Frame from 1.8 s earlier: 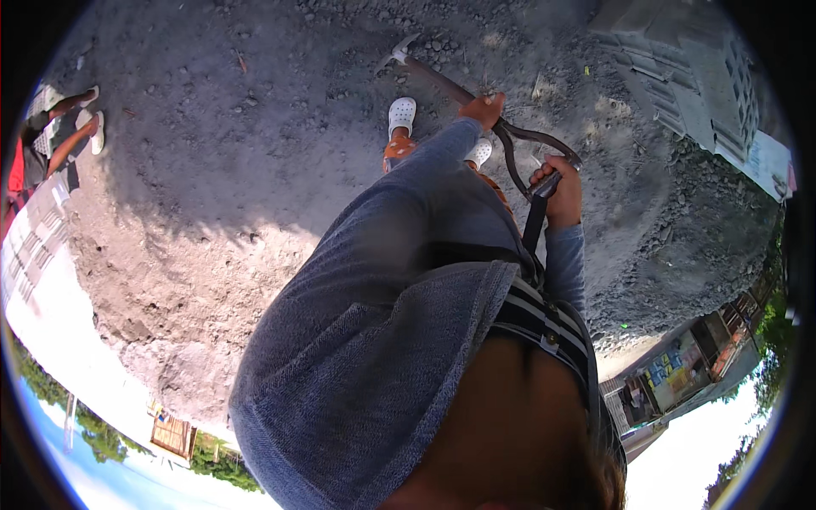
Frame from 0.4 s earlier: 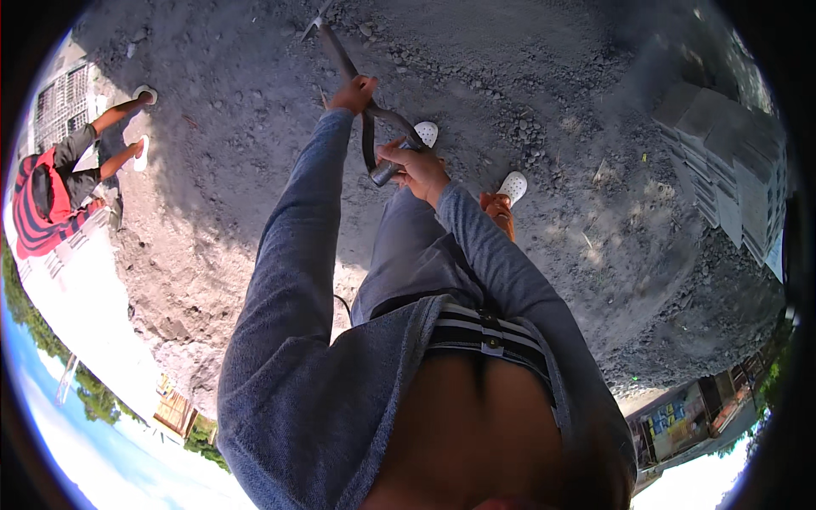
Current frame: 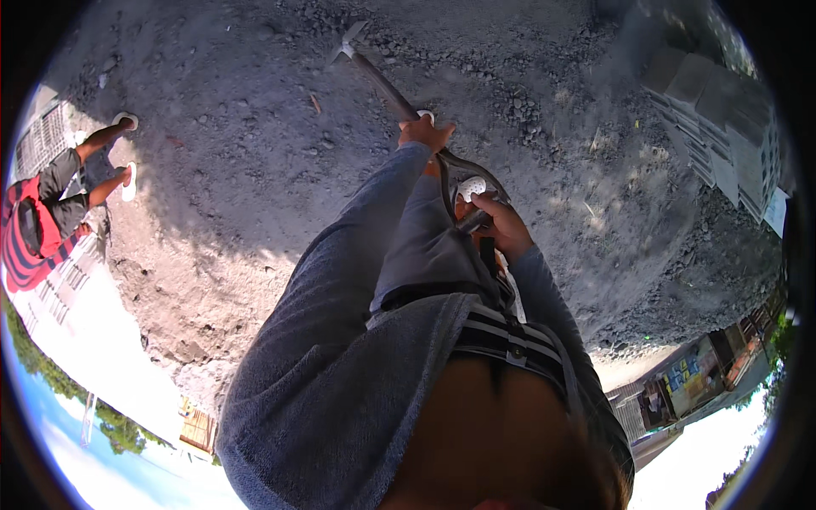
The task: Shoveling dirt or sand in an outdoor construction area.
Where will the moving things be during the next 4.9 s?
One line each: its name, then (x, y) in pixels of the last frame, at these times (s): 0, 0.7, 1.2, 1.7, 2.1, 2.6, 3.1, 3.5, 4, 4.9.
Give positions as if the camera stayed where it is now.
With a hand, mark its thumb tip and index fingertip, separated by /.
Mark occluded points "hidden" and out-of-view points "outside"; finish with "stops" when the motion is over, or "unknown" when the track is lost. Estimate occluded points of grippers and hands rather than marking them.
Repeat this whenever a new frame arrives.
metal shovel with D-handle: (405, 111) (419, 143) (505, 157) (609, 240) (579, 271) (513, 319) (505, 332) (525, 332) (532, 338) (491, 351)
left hand: (451, 127)/(424, 124) (447, 152)/(432, 149) (534, 160)/(507, 158) (622, 243)/(603, 241) (580, 260)/(581, 248) (470, 288)/(484, 277) (460, 290)/(460, 287) (471, 294)/(472, 295) (478, 326)/(479, 326) (473, 327)/(470, 328)
right hand: (479, 197)/(476, 200) (485, 224)/(482, 218) (571, 227)/(569, 227) (642, 306)/(644, 308) (613, 329)/(616, 327) (560, 381)/(556, 378) (583, 391)/(575, 392) (619, 369)/(622, 362) (597, 320)/(600, 293) (546, 348)/(534, 346)

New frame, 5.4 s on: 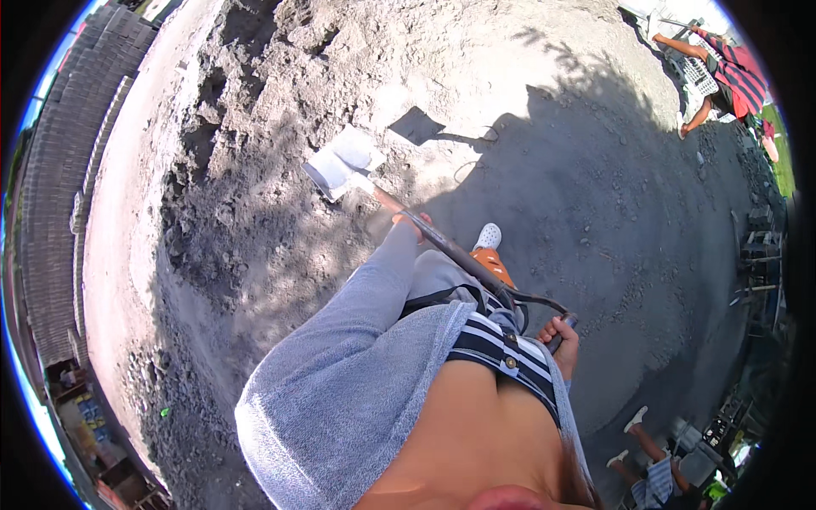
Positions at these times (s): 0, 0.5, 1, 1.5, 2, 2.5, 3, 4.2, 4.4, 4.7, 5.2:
metal shovel with D-handle: (427, 231) (398, 115) (323, 41) (310, 18) (328, 26) (360, 71) (344, 66) (457, 99) (503, 139) (545, 218) (557, 306)
scoop of gray sand: hidden hidden hidden hidden hidden hidden hidden hidden hidden (540, 106) (644, 255)
left hand: (396, 213)/(413, 213) (355, 105)/(371, 104) (340, 45)/(347, 50) (331, 12)/(333, 18) (349, 20)/(348, 25) (324, 65)/(327, 79) (329, 83)/(336, 80) (440, 71)/(440, 71) (477, 102)/(478, 105) (528, 174)/(528, 180) (571, 270)/(573, 279)
right hand: (556, 318)/(554, 317) (501, 149)/(505, 152) (354, 57)/(352, 57) (343, 20)/(336, 22) (361, 32)/(360, 33) (420, 75)/(422, 78) (395, 45)/(398, 46) (523, 163)/(526, 173) (571, 225)/(572, 233) (597, 323)/(595, 331) (486, 402)/(481, 400)

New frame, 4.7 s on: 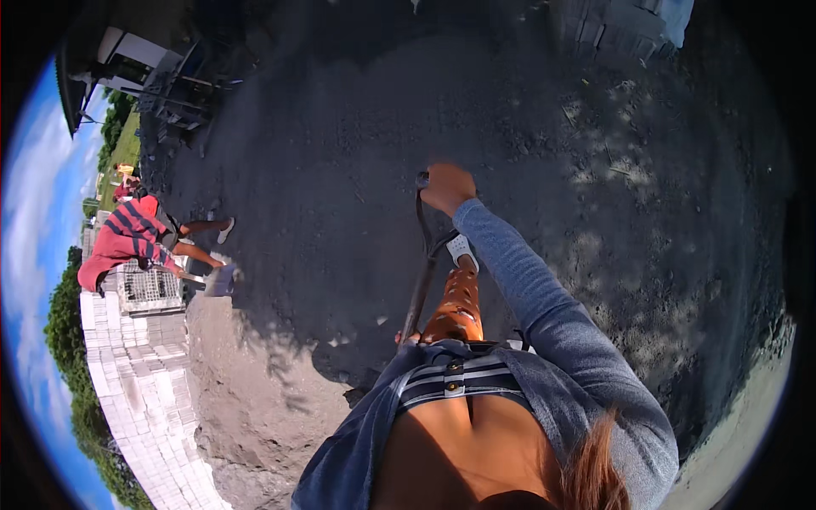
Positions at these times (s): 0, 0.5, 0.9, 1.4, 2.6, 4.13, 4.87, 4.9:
metal shovel with D-handle: (417, 300) (444, 197) (384, 98) (404, 160) (451, 430) (448, 506) (463, 489) (462, 489)
scoop of gray sand: (360, 398) (325, 193) (336, 38) hidden hidden hidden hidden hidden
left hand: (400, 328)/(403, 324) (407, 216)/(410, 206) (349, 95)/(366, 94) (380, 208)/(381, 198) (490, 443)/(479, 425) outside (490, 480)/(482, 477) (490, 480)/(482, 479)
right hand: (428, 186)/(432, 175) (559, 147)/(563, 152) (518, 129)/(521, 133) (476, 72)/(481, 74) (357, 379)/(355, 372) (420, 485)/(423, 479) (417, 491)/(413, 491) (416, 493)/(413, 493)

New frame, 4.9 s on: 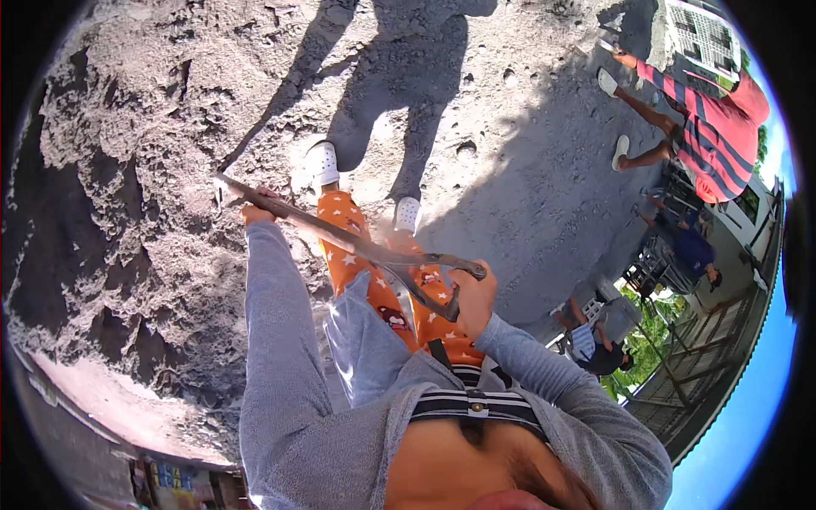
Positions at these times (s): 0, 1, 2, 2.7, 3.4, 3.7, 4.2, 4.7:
metal shovel with D-handle: (319, 227) (462, 273) (556, 310) (559, 323) (580, 327) (546, 331) (515, 355) (504, 359)
scoop of gray sand: hidden (426, 275) (599, 290) (604, 311) hidden hidden hidden hidden
left hand: (250, 197)/(261, 189) (373, 193)/(387, 193) (562, 253)/(551, 256) (578, 297)/(567, 294) (598, 323)/(586, 319) (560, 312)/(552, 312) (494, 338)/(497, 330) (455, 357)/(461, 340)
right hand: (455, 270)/(462, 270) (539, 317)/(535, 315) (553, 361)/(549, 360) (513, 366)/(513, 367) (521, 354)/(520, 355) (504, 373)/(503, 372) (550, 357)/(551, 356) (574, 340)/(576, 338)

